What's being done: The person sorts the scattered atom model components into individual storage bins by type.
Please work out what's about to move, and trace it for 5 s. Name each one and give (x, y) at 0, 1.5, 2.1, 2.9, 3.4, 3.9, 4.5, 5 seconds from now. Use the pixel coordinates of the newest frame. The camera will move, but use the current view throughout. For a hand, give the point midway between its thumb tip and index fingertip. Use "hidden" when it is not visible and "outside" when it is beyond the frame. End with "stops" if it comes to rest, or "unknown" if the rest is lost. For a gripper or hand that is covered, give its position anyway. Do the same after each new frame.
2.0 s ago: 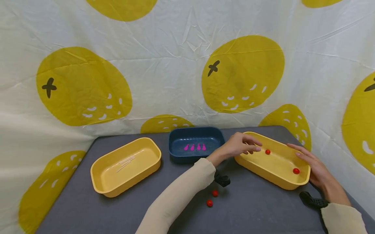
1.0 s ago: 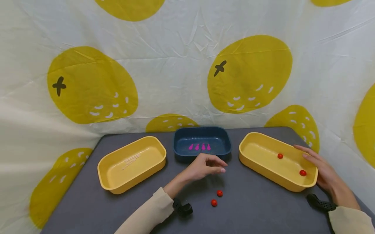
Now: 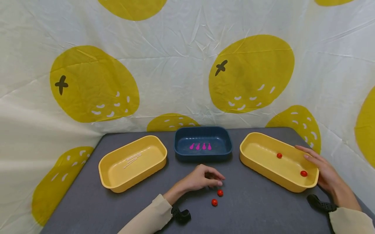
small red atom ball: (220, 192) (221, 192) (223, 184) (238, 157) (250, 147) (261, 147) (272, 151) (274, 158)
left hand: (227, 183) (226, 194) (227, 186) (243, 158) (254, 149) (265, 147) (275, 153) (276, 160)

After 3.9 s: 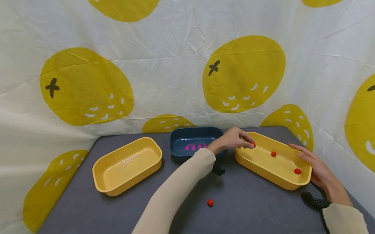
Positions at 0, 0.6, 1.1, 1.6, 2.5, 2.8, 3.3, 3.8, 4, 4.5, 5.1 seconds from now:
small red atom ball: (253, 146) (264, 150) (266, 157) (265, 160) stops
left hand: (259, 146) (269, 151) (270, 158) (268, 161) (267, 153) (266, 148) (251, 152) (230, 158) (223, 164) (211, 176) (206, 189)

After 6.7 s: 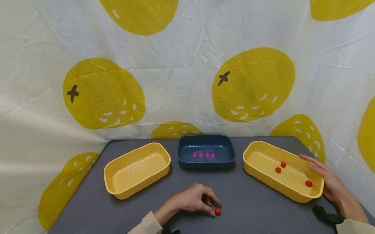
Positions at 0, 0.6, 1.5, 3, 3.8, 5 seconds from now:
small red atom ball: (218, 211) (218, 211) (218, 207) (223, 190) (236, 177) (259, 162)
left hand: (222, 212) (223, 213) (222, 210) (228, 191) (242, 179) (264, 164)

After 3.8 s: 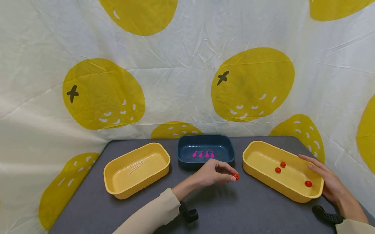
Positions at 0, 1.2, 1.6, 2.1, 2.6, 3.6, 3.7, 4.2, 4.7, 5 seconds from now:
small red atom ball: (236, 177) (258, 161) (263, 162) (267, 161) (270, 162) (271, 168) (271, 169) (277, 173) (279, 175) (278, 175)
left hand: (241, 178) (263, 163) (269, 164) (273, 162) (277, 164) (276, 170) (276, 170) (282, 173) stops

